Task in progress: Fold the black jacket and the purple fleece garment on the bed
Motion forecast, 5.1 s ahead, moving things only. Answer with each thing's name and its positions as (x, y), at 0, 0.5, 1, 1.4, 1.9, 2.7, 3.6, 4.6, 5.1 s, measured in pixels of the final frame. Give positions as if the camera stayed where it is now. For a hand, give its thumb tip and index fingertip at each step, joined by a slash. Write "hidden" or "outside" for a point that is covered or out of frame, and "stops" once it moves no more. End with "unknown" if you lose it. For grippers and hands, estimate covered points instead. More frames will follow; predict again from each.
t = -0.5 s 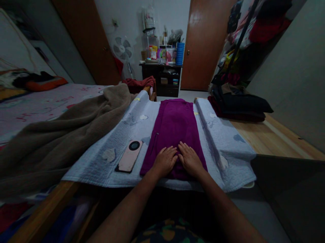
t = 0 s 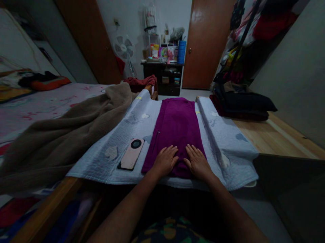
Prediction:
left hand: (178, 158)/(179, 150) (179, 161)/(180, 152) (178, 163)/(179, 155) (179, 176)/(179, 157) (175, 180)/(180, 157) (178, 169)/(180, 158) (176, 177)/(178, 157) (177, 150)/(178, 150) (174, 141)/(174, 134)
right hand: (184, 160)/(185, 148) (185, 156)/(180, 146) (181, 167)/(179, 152) (182, 180)/(179, 154) (184, 174)/(180, 153) (178, 149)/(176, 142) (182, 162)/(180, 150) (180, 147)/(179, 140) (179, 147)/(179, 139)

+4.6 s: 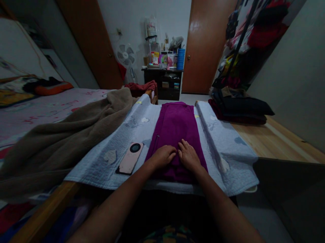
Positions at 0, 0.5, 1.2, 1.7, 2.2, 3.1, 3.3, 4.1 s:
left hand: (176, 154)/(177, 154) (173, 145)/(173, 138) (174, 162)/(175, 151) (169, 185)/(177, 160) (170, 172)/(175, 163) (164, 168)/(171, 159) (161, 167)/(169, 159) (175, 137)/(179, 135)
right hand: (179, 151)/(178, 144) (178, 151)/(178, 143) (177, 152)/(178, 143) (179, 160)/(175, 155) (179, 185)/(176, 157) (183, 161)/(176, 157) (181, 162)/(176, 160) (181, 158)/(174, 156)

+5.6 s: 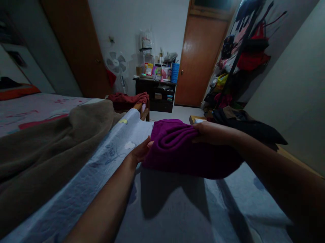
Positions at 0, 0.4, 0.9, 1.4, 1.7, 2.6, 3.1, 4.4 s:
purple fleece garment: (185, 150) (178, 142) (172, 141) (174, 141) (174, 141) (170, 140) (173, 141) (173, 133)
right hand: (193, 141)/(190, 139) (179, 122)/(178, 122) (175, 124)/(174, 124) (190, 133)/(192, 132) (191, 138)/(190, 139) (183, 146)/(182, 137) (188, 139)/(189, 134) (184, 122)/(190, 118)

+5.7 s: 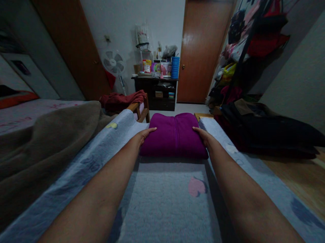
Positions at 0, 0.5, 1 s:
purple fleece garment: (174, 136) (176, 139) (183, 228)
right hand: (192, 128)/(188, 132) (199, 130)/(194, 130) (232, 197)/(223, 183)

